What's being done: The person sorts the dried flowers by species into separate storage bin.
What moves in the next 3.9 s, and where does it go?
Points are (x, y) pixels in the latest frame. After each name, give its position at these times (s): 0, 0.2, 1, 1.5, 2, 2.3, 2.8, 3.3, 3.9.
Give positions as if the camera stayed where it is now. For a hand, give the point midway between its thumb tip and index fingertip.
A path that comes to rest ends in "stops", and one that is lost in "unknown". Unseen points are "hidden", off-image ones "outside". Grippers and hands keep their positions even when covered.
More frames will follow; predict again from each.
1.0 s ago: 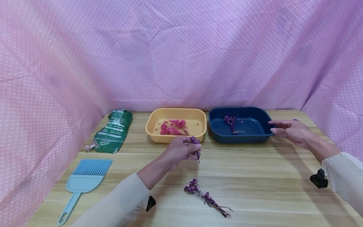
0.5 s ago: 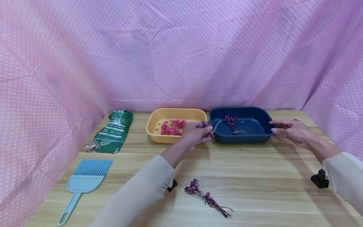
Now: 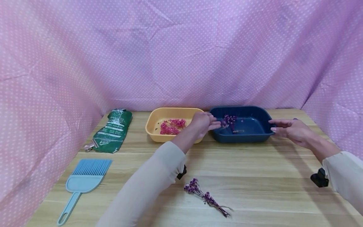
long purple dried flower bunch: (204, 196) (204, 196) (204, 196) (204, 196) (207, 193) (213, 197) (203, 181) (200, 172) (213, 127)
left hand: (212, 117) (209, 122) (190, 172) (194, 197) (203, 195) (210, 202) (191, 191) (204, 174) (213, 125)

